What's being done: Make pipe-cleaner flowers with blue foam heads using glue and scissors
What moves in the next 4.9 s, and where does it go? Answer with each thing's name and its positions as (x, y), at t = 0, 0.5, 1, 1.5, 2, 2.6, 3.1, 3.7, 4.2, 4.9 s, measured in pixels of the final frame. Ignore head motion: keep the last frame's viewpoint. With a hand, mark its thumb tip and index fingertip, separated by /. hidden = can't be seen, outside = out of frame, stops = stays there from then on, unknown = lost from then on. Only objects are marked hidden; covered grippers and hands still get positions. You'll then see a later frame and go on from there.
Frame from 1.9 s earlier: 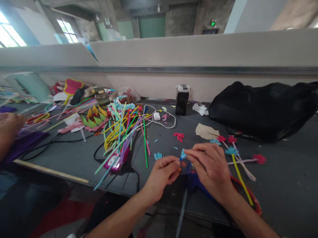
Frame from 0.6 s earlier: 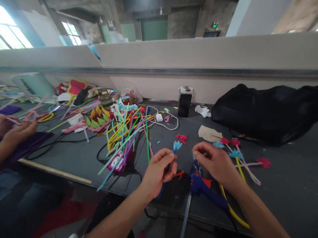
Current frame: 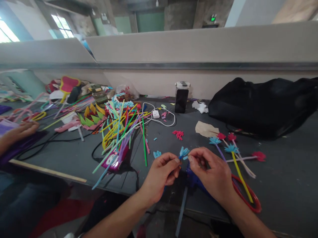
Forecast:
blue flower with dark blue pipe-cleaner stem: (183, 154) (184, 155) (184, 155) (184, 155) (182, 152) (161, 136) (165, 139) (167, 140) (172, 145) (179, 151)
left hand: (181, 159)/(178, 165) (183, 161)/(179, 166) (183, 161)/(181, 167) (183, 161)/(181, 167) (180, 158)/(181, 163) (160, 144)/(162, 148) (163, 146)/(165, 151) (165, 147)/(166, 152) (170, 151)/(171, 157) (176, 156)/(177, 163)
right hand: (192, 157)/(191, 159) (192, 156)/(191, 159) (192, 156)/(191, 159) (191, 155)/(191, 158) (199, 153)/(197, 150) (180, 151)/(178, 153) (170, 157)/(168, 160) (167, 161)/(165, 161) (191, 156)/(184, 157) (190, 154)/(186, 154)

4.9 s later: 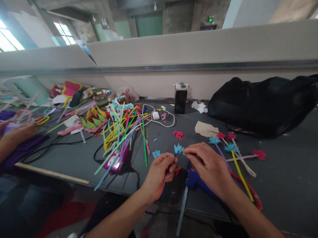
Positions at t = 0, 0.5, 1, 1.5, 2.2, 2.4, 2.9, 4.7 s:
blue flower with dark blue pipe-cleaner stem: (178, 151) (180, 153) (181, 153) (181, 154) (181, 155) (181, 155) (181, 152) (169, 146)
blue hot glue gun: (193, 178) (193, 178) (193, 178) (193, 178) (193, 178) (193, 178) (193, 178) (225, 167)
left hand: (176, 156)/(177, 162) (178, 157)/(179, 165) (179, 160)/(178, 166) (178, 160)/(177, 166) (179, 161)/(178, 167) (179, 161)/(178, 167) (177, 157)/(181, 164) (168, 152)/(170, 156)
right hand: (189, 154)/(185, 154) (187, 156)/(187, 158) (187, 156)/(189, 160) (186, 157)/(188, 155) (189, 156)/(188, 161) (188, 156)/(188, 160) (192, 154)/(192, 153) (214, 173)/(212, 166)

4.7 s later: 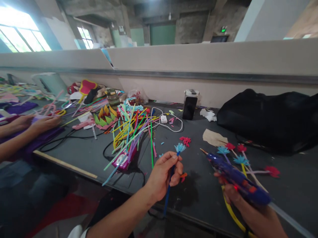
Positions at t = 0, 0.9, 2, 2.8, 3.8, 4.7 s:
blue flower with dark blue pipe-cleaner stem: (179, 149) (184, 152) (184, 153) (183, 152) (161, 136) (169, 141)
blue hot glue gun: (236, 177) (213, 181) (214, 181) (216, 181) (196, 183) (196, 183)
left hand: (178, 156)/(180, 160) (181, 158)/(183, 164) (181, 158)/(184, 164) (179, 158)/(183, 163) (160, 143)/(162, 146) (167, 148)/(169, 151)
right hand: (225, 183)/(221, 175) (206, 194)/(208, 193) (205, 190)/(207, 190) (206, 191)/(208, 192) (189, 159)/(185, 156) (181, 158)/(180, 158)

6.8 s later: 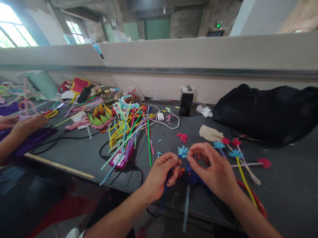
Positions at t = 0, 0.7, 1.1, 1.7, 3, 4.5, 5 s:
blue flower with dark blue pipe-cleaner stem: (182, 153) (183, 154) (182, 154) (182, 154) (182, 155) (175, 147) (174, 146)
left hand: (179, 157)/(179, 163) (181, 158)/(180, 164) (180, 158)/(180, 164) (179, 158)/(179, 164) (180, 160)/(180, 166) (173, 153)/(176, 158) (172, 152)/(175, 157)
right hand: (192, 156)/(190, 153) (191, 156)/(191, 156) (191, 157)/(191, 157) (191, 157)/(192, 156) (191, 157)/(191, 157) (177, 161)/(176, 163) (192, 156)/(192, 155)

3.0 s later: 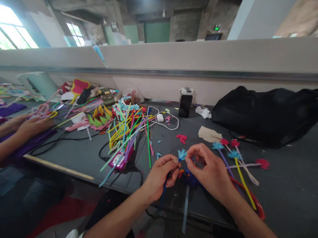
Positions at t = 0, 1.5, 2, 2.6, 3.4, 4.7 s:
blue flower with dark blue pipe-cleaner stem: (181, 156) (174, 148) (173, 147) (178, 152) stops
small light blue petal piece: hidden hidden (189, 153) (183, 156) (183, 155) hidden
left hand: (179, 161)/(179, 167) (172, 154)/(176, 159) (171, 153)/(175, 158) (176, 157)/(178, 163) (178, 159)/(179, 165) (176, 160)/(178, 164)
right hand: (190, 158)/(190, 158) (176, 162)/(176, 164) (191, 157)/(191, 156) (190, 158)/(184, 155) (189, 158)/(186, 156) (193, 154)/(192, 152)

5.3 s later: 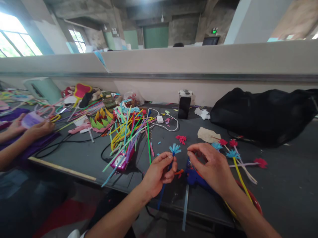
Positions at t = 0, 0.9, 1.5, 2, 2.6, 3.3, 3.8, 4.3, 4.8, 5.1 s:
blue flower with dark blue pipe-cleaner stem: (174, 150) (152, 136) (158, 140) (161, 141) (173, 147) (177, 149) (173, 147) (175, 150) (178, 151) (180, 152)
small light blue petal piece: hidden hidden hidden (172, 158) (177, 158) (178, 158) (175, 155) (180, 154) stops
left hand: (174, 157)/(173, 160) (153, 143)/(155, 146) (158, 145)/(159, 148) (162, 147)/(163, 151) (174, 152)/(172, 157) (176, 154)/(173, 161) (174, 153)/(170, 159) (175, 154)/(175, 160) (178, 157)/(175, 163) (178, 158)/(175, 163)
right hand: (191, 153)/(189, 153) (159, 143)/(160, 140) (171, 153)/(167, 153) (177, 159)/(173, 160) (181, 158)/(181, 154) (182, 159)/(180, 155) (180, 158)/(178, 155) (185, 155)/(184, 158) stops

